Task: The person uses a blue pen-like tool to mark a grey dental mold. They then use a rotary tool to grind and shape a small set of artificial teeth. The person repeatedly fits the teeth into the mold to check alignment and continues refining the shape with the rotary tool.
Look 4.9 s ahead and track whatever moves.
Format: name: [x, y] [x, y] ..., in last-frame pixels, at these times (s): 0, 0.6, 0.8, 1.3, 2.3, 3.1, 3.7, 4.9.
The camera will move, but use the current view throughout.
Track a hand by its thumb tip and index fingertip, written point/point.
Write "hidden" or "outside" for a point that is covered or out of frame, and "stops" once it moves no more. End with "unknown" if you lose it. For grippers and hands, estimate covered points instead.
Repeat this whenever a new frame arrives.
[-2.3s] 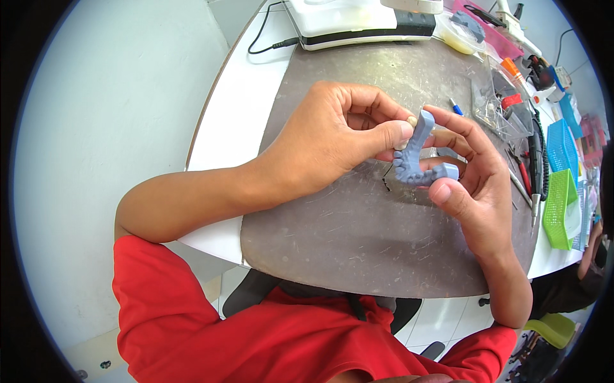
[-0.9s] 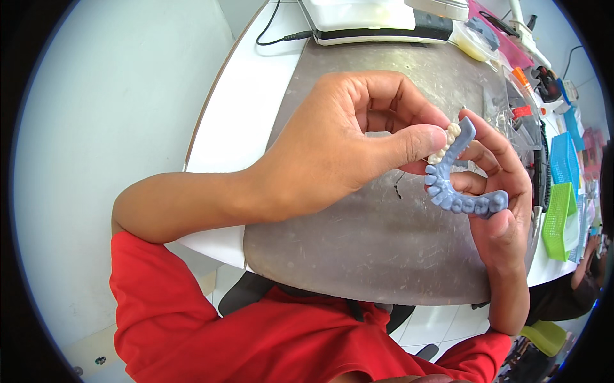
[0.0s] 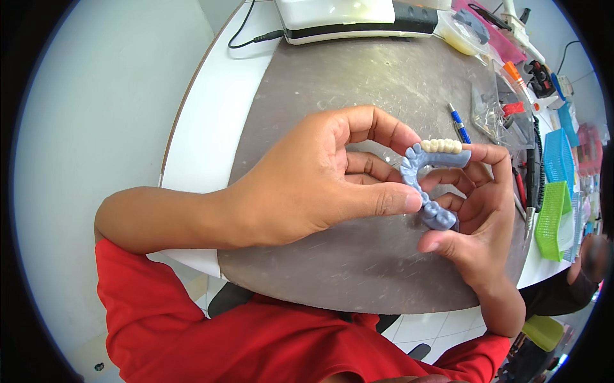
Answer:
blue-grey dental mold: [420, 180] [405, 199] [404, 201] [403, 208] [403, 209] [402, 206] [402, 210] [406, 190]
ivory artificial teeth bridge: [441, 146] [421, 179] [422, 181] [423, 184] [425, 187] [421, 184] [426, 184] [423, 204]
left hand: [414, 205]/[414, 148] [399, 189]/[404, 160] [400, 189]/[405, 160] [409, 190]/[409, 174] [411, 189]/[409, 174] [408, 173]/[402, 163] [412, 197]/[410, 174] [389, 213]/[416, 175]
right hand: [426, 254]/[463, 142] [424, 193]/[421, 185] [426, 195]/[423, 186] [434, 197]/[433, 184] [441, 193]/[435, 180] [439, 196]/[432, 183] [434, 198]/[434, 184] [423, 219]/[444, 177]

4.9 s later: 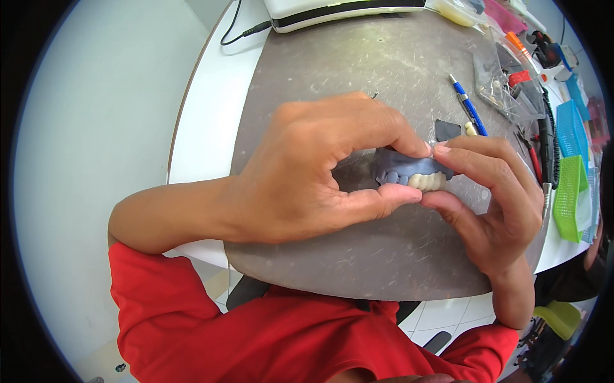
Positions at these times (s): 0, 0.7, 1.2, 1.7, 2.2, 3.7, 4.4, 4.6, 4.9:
blue-grey dental mold: [407, 167] [403, 176] [427, 140] [429, 137] [428, 145] [425, 147] [428, 145] stops
ivory artificial teeth bridge: [427, 181] [420, 184] [423, 169] [417, 161] [414, 160] [412, 158] [416, 154] stops
left hand: [392, 192]/[416, 150] [392, 189]/[416, 159] [408, 163]/[414, 108] [414, 154]/[406, 155] [415, 155]/[409, 152] [410, 181]/[405, 164] [415, 172]/[406, 159] stops
right hand: [430, 198]/[447, 149] [432, 197]/[444, 164] [442, 182]/[448, 128] [427, 183]/[437, 107] [426, 183]/[434, 109] [423, 193]/[437, 117] [423, 188]/[441, 115] [422, 187]/[440, 115] [427, 184]/[444, 113]

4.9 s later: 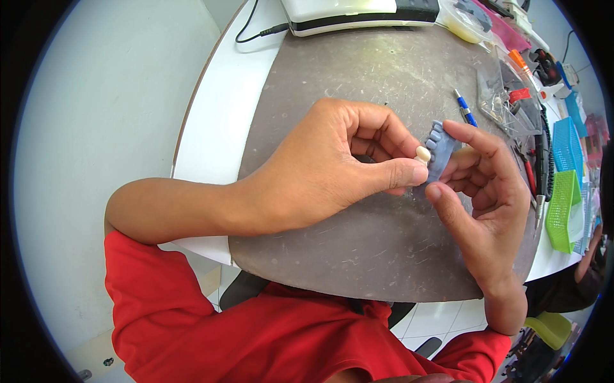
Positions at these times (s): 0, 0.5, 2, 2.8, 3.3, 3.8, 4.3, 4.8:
ivory artificial teeth bridge: [422, 158] [415, 137] [419, 158] [421, 156] [420, 158] [420, 160] [418, 161] [423, 164]
black and silver rotary tool: [541, 176] [541, 176] [561, 219] [495, 248] [492, 253] [489, 253] [487, 251] [498, 258]
left hand: [420, 174]/[412, 161] [415, 138]/[423, 115] [422, 151]/[437, 140] [417, 154]/[428, 143] [416, 157]/[426, 145] [415, 161]/[423, 147] [413, 162]/[422, 148] [419, 163]/[426, 149]
right hand: [431, 189]/[449, 124] [452, 174]/[464, 123] [549, 202]/[543, 172] [445, 222]/[470, 193] [441, 218]/[465, 195] [439, 219]/[460, 193] [440, 213]/[457, 191] [450, 223]/[474, 194]

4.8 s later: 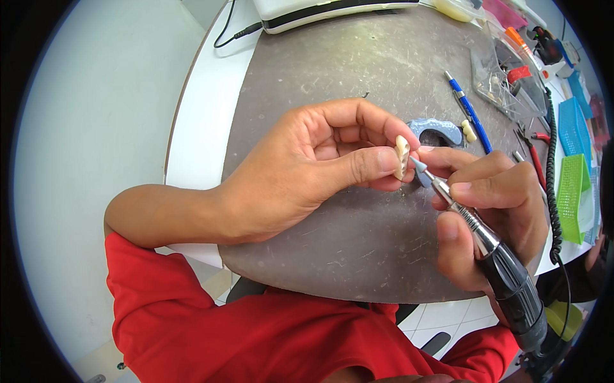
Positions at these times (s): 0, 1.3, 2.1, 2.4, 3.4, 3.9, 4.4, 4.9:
ivory artificial teeth bridge: [401, 157] [396, 157] [396, 153] [391, 147] [392, 154] [391, 160] stops
black and silver rotary tool: [495, 258] [483, 248] [500, 243] [496, 241] [491, 227] [495, 224] stops
left hand: [394, 158]/[405, 141] [388, 161]/[400, 147] [390, 149]/[402, 141] [387, 141]/[400, 133] [393, 143]/[408, 132] [396, 146]/[407, 141] [398, 147]/[408, 145] [401, 150]/[409, 147]
right hand: [434, 222]/[460, 189] [423, 217]/[446, 185] [445, 211]/[463, 184] [444, 212]/[458, 187] [430, 201]/[445, 175] [435, 200]/[448, 178] [429, 204]/[444, 181] [433, 204]/[444, 184]

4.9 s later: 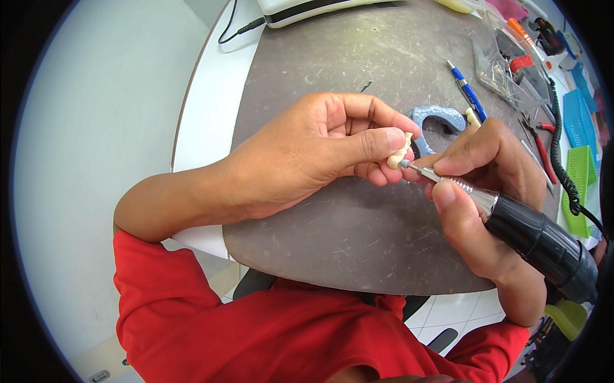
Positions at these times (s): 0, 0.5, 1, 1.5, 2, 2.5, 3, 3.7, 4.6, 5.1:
ivory artificial teeth bridge: [400, 150] [400, 146] [424, 127] [417, 133] [417, 136] [417, 136] stops
black and silver rotary tool: [508, 216] [520, 198] [500, 188] [522, 223] [513, 224] [516, 228] [513, 223] [506, 222] [520, 212] [512, 213]
left hand: [408, 136]/[416, 136] [404, 124]/[416, 127] [412, 148]/[419, 122] [408, 143]/[419, 132] [410, 151]/[418, 138] [408, 151]/[417, 137] [406, 149]/[414, 136] [408, 145]/[416, 132] unknown
right hand: [442, 192]/[453, 171] [458, 166]/[468, 132] [433, 149]/[453, 117] [477, 193]/[486, 157] [458, 194]/[479, 168] [459, 194]/[479, 164] [451, 188]/[468, 164] [449, 185]/[466, 161] [456, 185]/[468, 159] [451, 186]/[467, 158]

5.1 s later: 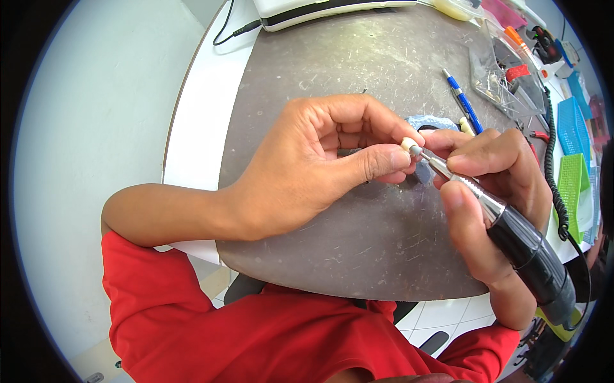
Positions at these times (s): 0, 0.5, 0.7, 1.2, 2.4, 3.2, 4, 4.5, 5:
ivory artificial teeth bridge: [409, 146] [404, 138] [407, 141] [405, 143] [410, 143] [414, 146] [381, 54] hidden hidden
black and silver rotary tool: [505, 225] [533, 211] [532, 213] [524, 214] [526, 211] [525, 210] [587, 224] [576, 191] [540, 159]
left hand: [400, 157]/[409, 142] [402, 132]/[409, 124] [405, 133]/[412, 124] [405, 140]/[412, 131] [408, 145]/[417, 142] [409, 153]/[414, 151] [360, 68]/[372, 62] [359, 100]/[367, 87] [383, 106]/[388, 77]
right hand: [445, 198]/[462, 170] [490, 173]/[487, 151] [488, 176]/[486, 153] [477, 183]/[480, 159] [473, 174]/[476, 157] [470, 168]/[471, 159] [575, 168]/[562, 159] [560, 207]/[562, 188] [532, 178]/[547, 168]

